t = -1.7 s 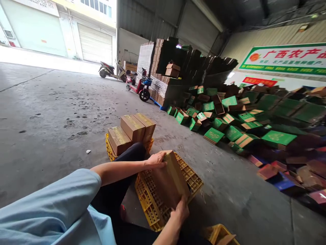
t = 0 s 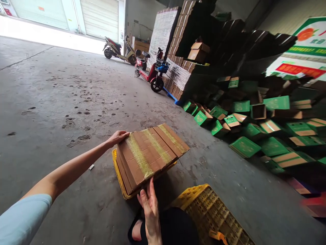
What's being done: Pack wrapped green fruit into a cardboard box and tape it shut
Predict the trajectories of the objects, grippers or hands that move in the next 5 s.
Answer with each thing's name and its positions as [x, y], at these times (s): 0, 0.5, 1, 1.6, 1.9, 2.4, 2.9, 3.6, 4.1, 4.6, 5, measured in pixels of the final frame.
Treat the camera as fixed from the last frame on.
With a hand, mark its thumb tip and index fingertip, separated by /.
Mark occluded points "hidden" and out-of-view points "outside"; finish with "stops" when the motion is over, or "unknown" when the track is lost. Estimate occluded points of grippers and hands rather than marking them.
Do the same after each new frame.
taped cardboard box: [137, 159] [136, 161] [119, 153] stops
left hand: [131, 134]/[128, 138] [127, 135]/[128, 134] [165, 183]/[171, 175] outside outside outside unknown
right hand: [144, 190]/[151, 177] [136, 194]/[148, 179] [156, 217]/[154, 201] unknown

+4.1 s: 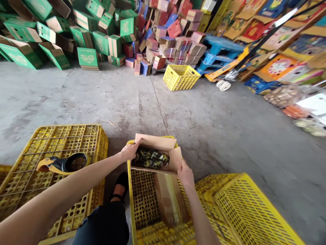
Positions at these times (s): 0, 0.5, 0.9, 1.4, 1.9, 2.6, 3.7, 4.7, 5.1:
open cardboard box of fruit: [155, 155] [160, 149] [32, 205] outside outside outside [13, 207] [5, 213] [5, 213]
right hand: [178, 162]/[178, 159] [204, 162]/[202, 161] [155, 212]/[158, 193] [29, 237]/[53, 215] [36, 210]/[62, 191] outside/[41, 194] [47, 192]/[58, 161] [41, 208]/[42, 191] [51, 190]/[51, 191]

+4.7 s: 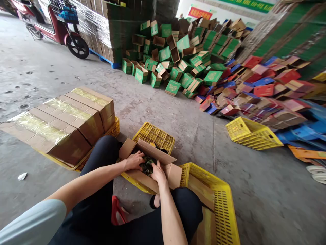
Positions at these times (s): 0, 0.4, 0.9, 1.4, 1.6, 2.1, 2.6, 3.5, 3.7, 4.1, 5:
left hand: [141, 170]/[144, 163] [141, 167]/[144, 164] [154, 158]/[154, 159] [144, 166]/[147, 157] [143, 163]/[145, 159] [145, 163]/[147, 159] [142, 161]/[143, 158] [149, 164]/[154, 159] [148, 157]/[150, 154] [145, 157]/[146, 155] [148, 169]/[147, 159]
right hand: [152, 174]/[151, 165] [162, 169]/[158, 169] [168, 173]/[163, 169] [150, 164]/[152, 157] [149, 164]/[151, 161] [158, 162]/[156, 166] [163, 161]/[161, 163] [150, 166]/[150, 157] [154, 162]/[156, 161] [156, 159]/[153, 160] [160, 169]/[158, 161]

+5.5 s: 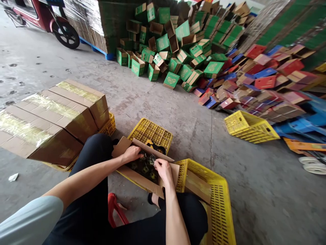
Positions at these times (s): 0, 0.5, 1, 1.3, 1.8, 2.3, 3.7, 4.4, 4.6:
left hand: [142, 155]/[139, 154] [136, 160]/[138, 151] unknown
right hand: [154, 161]/[151, 163] [153, 168]/[151, 161] [153, 167]/[152, 162] [154, 165]/[152, 162] [150, 159]/[148, 154] [144, 171]/[143, 163] [150, 170]/[149, 163] [154, 166]/[149, 166] [154, 164]/[150, 163]

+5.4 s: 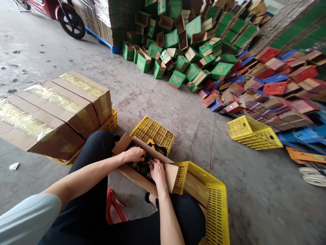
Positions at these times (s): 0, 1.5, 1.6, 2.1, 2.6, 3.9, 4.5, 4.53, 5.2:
left hand: [142, 159]/[144, 157] [146, 162]/[147, 159] [149, 164]/[151, 159] [152, 166]/[155, 158] [151, 169]/[151, 162] [151, 159]/[153, 156] [152, 156]/[152, 159] [152, 156]/[152, 159] [151, 158]/[150, 157]
right hand: [152, 165]/[150, 160] [159, 162]/[155, 160] [161, 161]/[158, 160] [156, 160]/[155, 156] [156, 162]/[155, 161] [160, 162]/[160, 161] [158, 161]/[156, 159] [159, 161]/[156, 159] [156, 162]/[153, 157]

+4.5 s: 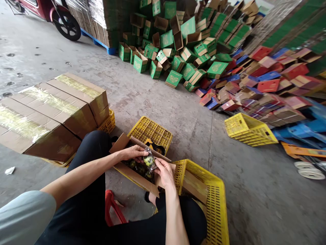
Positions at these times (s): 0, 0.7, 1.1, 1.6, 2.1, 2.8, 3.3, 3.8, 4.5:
left hand: [149, 154]/[149, 157] [148, 156]/[147, 156] [146, 163]/[151, 154] [147, 153]/[144, 152] [148, 151]/[147, 151] [146, 164]/[150, 156] [148, 158]/[150, 155] [148, 156]/[151, 154] [146, 160]/[148, 157]

